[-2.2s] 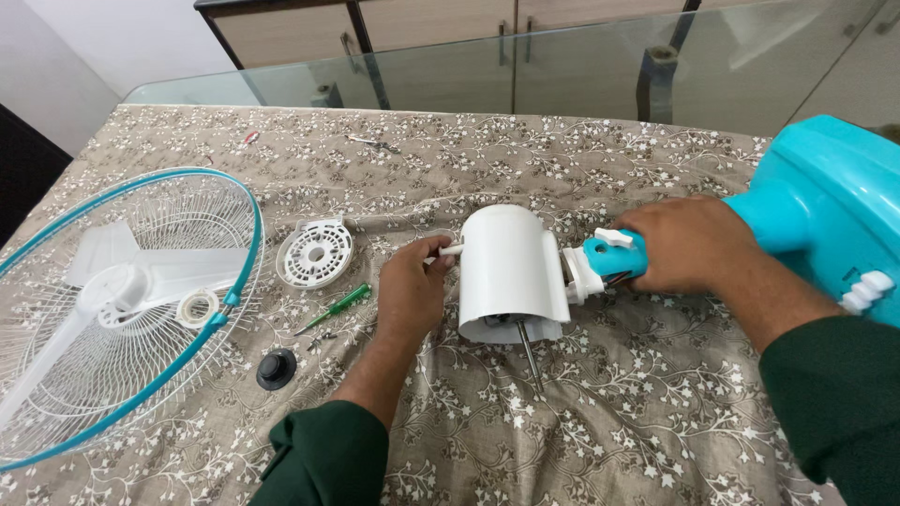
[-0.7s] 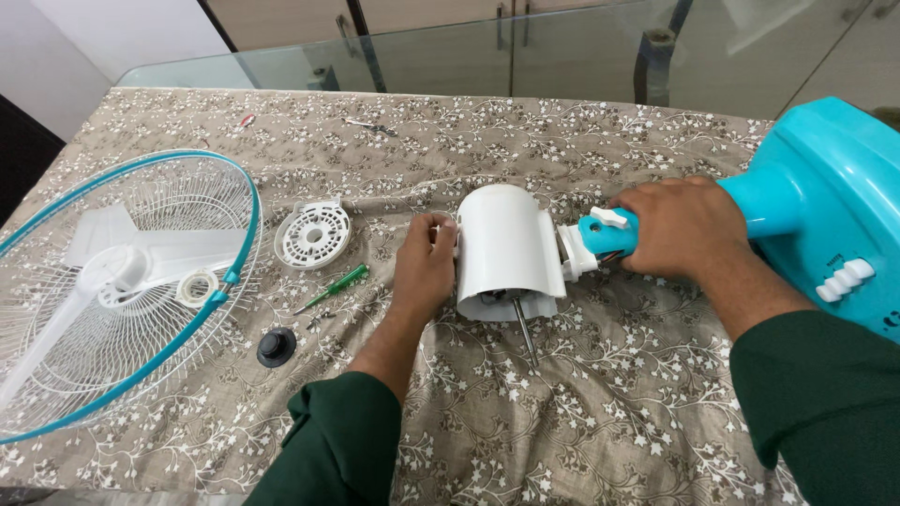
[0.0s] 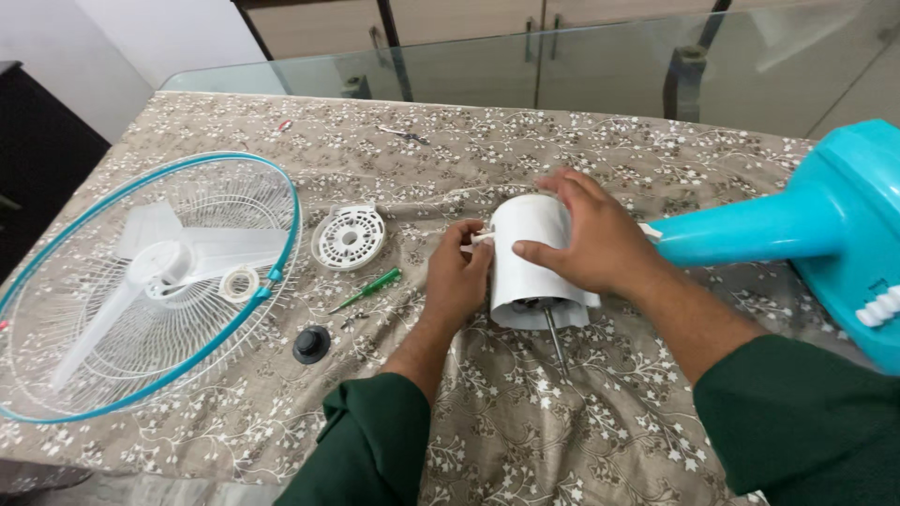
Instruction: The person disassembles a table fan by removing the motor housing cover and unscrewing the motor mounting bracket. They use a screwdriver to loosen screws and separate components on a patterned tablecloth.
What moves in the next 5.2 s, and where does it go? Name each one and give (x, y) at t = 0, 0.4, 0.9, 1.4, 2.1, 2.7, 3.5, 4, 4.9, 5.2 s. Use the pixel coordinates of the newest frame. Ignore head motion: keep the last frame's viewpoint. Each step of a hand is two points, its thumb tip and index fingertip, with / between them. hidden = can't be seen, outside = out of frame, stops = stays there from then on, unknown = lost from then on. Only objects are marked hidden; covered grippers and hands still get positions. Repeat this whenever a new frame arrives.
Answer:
turquoise table fan body with motor: (759, 231) (735, 232) (717, 220) (725, 210) (704, 129) (496, 140) (509, 160) (526, 184) (566, 200) (568, 195)
white motor housing cover: (534, 259) (526, 261) (531, 257) (542, 253) (544, 268) (507, 297) (529, 280) (603, 292) (631, 302) (630, 300)
white oscillation knob pin: (481, 238) (484, 241) (484, 239) (479, 232) (463, 262) (446, 339) (488, 313) (605, 347) (617, 354) (613, 349)
left hand: (486, 240)/(481, 227) (474, 245)/(479, 241) (488, 239)/(481, 238) (485, 231)/(479, 232) (462, 259)/(464, 268) (451, 334)/(458, 341) (488, 315)/(514, 332) (595, 354)/(627, 352) (600, 377)/(628, 302) (601, 371)/(611, 291)
right hand: (523, 251)/(547, 181) (502, 279)/(508, 201) (510, 274)/(507, 196) (704, 236)/(711, 254) (635, 169)/(699, 138) (488, 184)/(499, 162) (579, 331)/(588, 321) (669, 310)/(668, 296) (634, 351)/(604, 372) (634, 351)/(607, 369)

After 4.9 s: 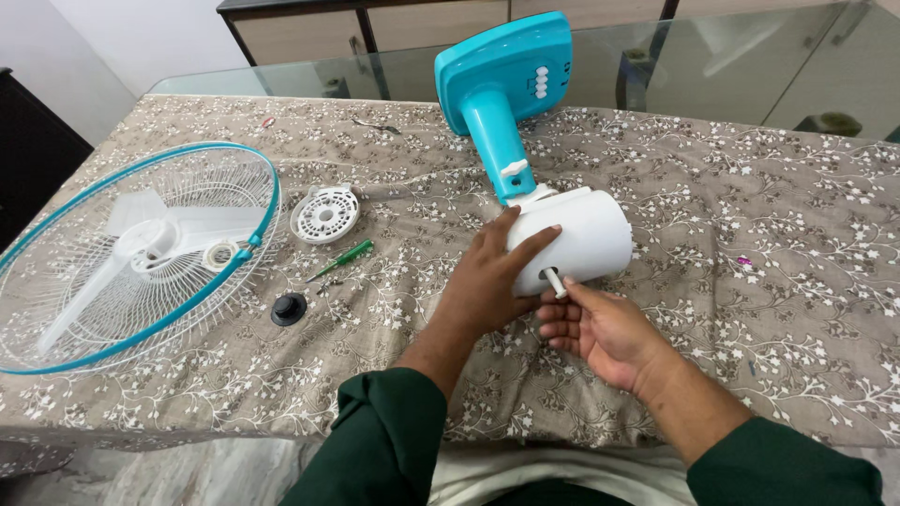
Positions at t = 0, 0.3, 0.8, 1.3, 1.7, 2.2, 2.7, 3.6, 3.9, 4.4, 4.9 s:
right hand: (571, 280)/(547, 302) (571, 281)/(550, 301) (560, 292)/(561, 301) (558, 297)/(558, 311) (562, 304)/(568, 318) (557, 306)/(577, 300) (586, 289)/(557, 315) (576, 291)/(565, 312) (554, 303)/(579, 297) (578, 296)/(569, 317) (569, 302)/(566, 314)

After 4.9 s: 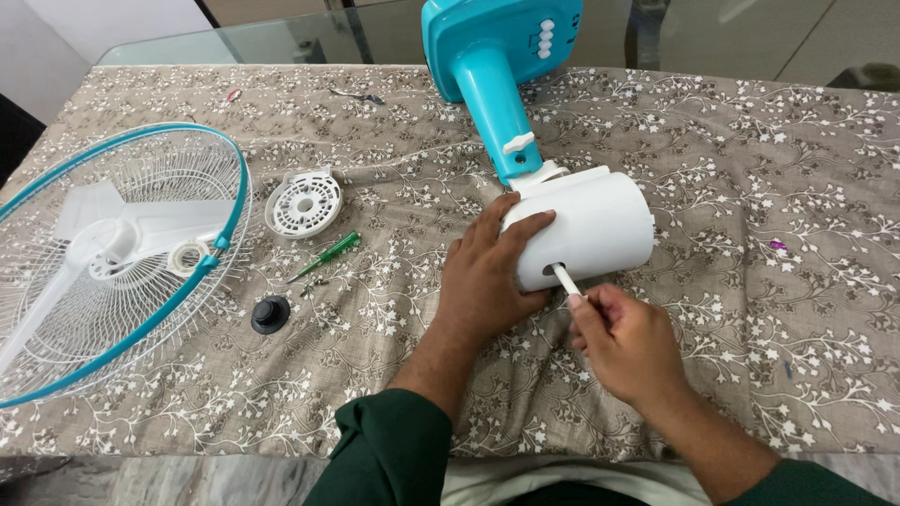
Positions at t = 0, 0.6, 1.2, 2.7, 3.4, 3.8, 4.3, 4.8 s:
left hand: (548, 297)/(547, 217) (553, 296)/(547, 214) (552, 294)/(549, 216) (548, 296)/(547, 216) (543, 296)/(545, 211) (549, 293)/(524, 198) stops
right hand: (577, 300)/(573, 312) (590, 288)/(560, 309) (575, 298)/(573, 305) (587, 281)/(568, 310) (569, 290)/(564, 308) (582, 277)/(562, 304) (596, 280)/(561, 315) (590, 286)/(569, 313)

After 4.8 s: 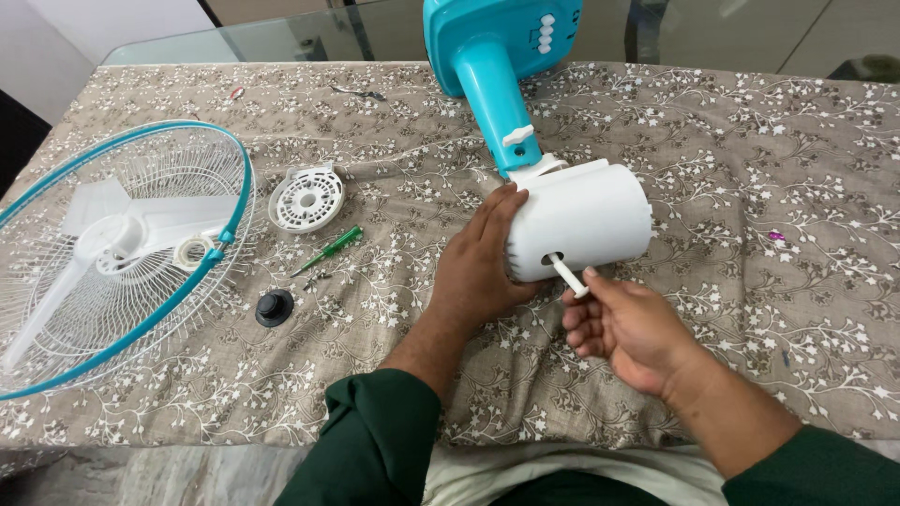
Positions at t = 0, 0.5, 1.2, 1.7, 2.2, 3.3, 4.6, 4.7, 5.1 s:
white motor housing cover: (578, 219) (576, 218) (569, 222) (569, 222) (569, 222) (555, 227) (420, 233) (411, 238) (378, 261)
white oscillation knob pin: (568, 275) (568, 303) (455, 307) (294, 299) (307, 296) stops
left hand: (547, 285)/(522, 192) (548, 284)/(522, 190) (431, 310)/(439, 299) (304, 303)/(288, 290) (424, 282)/(399, 254) (528, 295)/(483, 198) (408, 299)/(368, 198) (400, 304)/(359, 207) (348, 330)/(325, 232)
right hand: (586, 274)/(566, 302) (585, 297)/(578, 329) (469, 301)/(465, 306) (455, 363)/(455, 328) (558, 296)/(576, 279) (641, 221)/(636, 199) (581, 232)/(588, 226) (579, 232)/(587, 226) (583, 227)/(590, 224)

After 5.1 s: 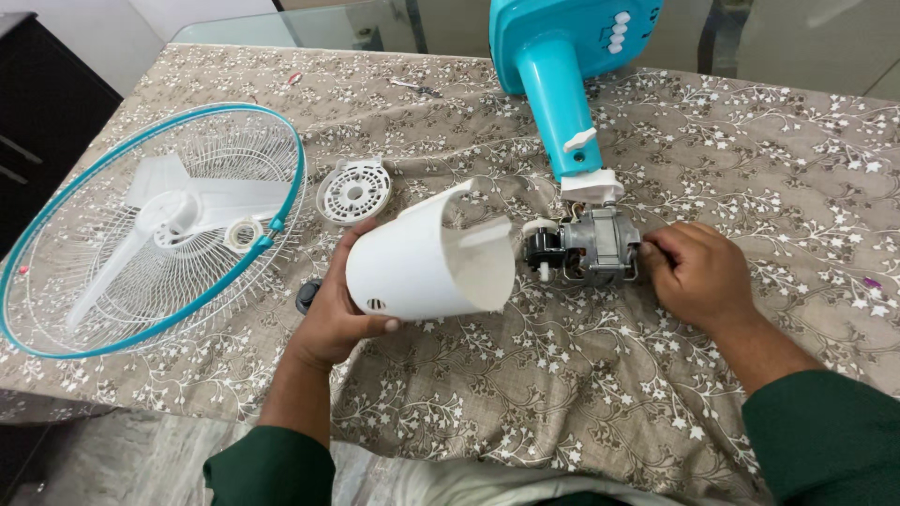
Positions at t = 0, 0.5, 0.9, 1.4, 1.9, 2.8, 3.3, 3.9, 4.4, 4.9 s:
white motor housing cover: (427, 260) (502, 306) (669, 355) outside outside outside outside outside outside outside
green screwdriver: (374, 244) (374, 244) (374, 244) (374, 244) (374, 244) (374, 244) (392, 242) (409, 237) (500, 291) (554, 289)
left hand: (392, 326)/(377, 226) (408, 290)/(458, 286) (486, 283)/(516, 293) (513, 270)/(514, 261) (524, 278)/(522, 268) (436, 266)/(422, 255) (410, 271)/(395, 249) (417, 265)/(413, 248) (484, 292)/(497, 283) (577, 351)/(603, 345)
right hand: (641, 246)/(649, 244) (672, 277)/(691, 214) (705, 310)/(696, 278) outside outside (783, 297)/(813, 301) outside outside (899, 289)/outside (601, 364)/(602, 337)

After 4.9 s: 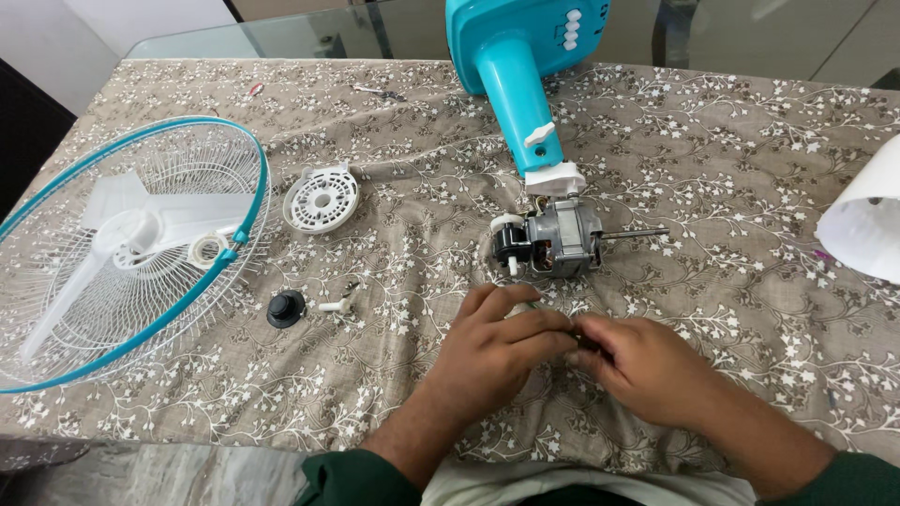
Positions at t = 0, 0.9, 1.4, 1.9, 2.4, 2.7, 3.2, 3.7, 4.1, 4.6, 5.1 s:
turquoise table fan body with motor: (513, 87) (520, 83) stops
green screwdriver: (519, 284) (611, 272) (637, 274) (583, 298) (578, 322) (575, 323) (571, 297) (584, 305) (577, 314) (579, 321) (571, 328)
left hand: (541, 345)/(565, 337) (525, 226)/(533, 244) (560, 230)/(567, 253) (538, 264)/(542, 237) (540, 265)/(554, 265) (537, 266)/(554, 268) (543, 269)/(557, 279) (546, 277)/(560, 282) (555, 277)/(558, 277) (551, 274)/(558, 271) (550, 279)/(559, 269)
right hand: (568, 355)/(569, 328) (617, 310)/(607, 300) (644, 303)/(627, 295) (606, 320)/(608, 328) (587, 324)/(563, 334) (583, 324)/(563, 334) (574, 311)/(582, 316) (580, 311)/(594, 308) (554, 330)/(582, 308) (591, 321)/(568, 325) (577, 336)/(563, 339)

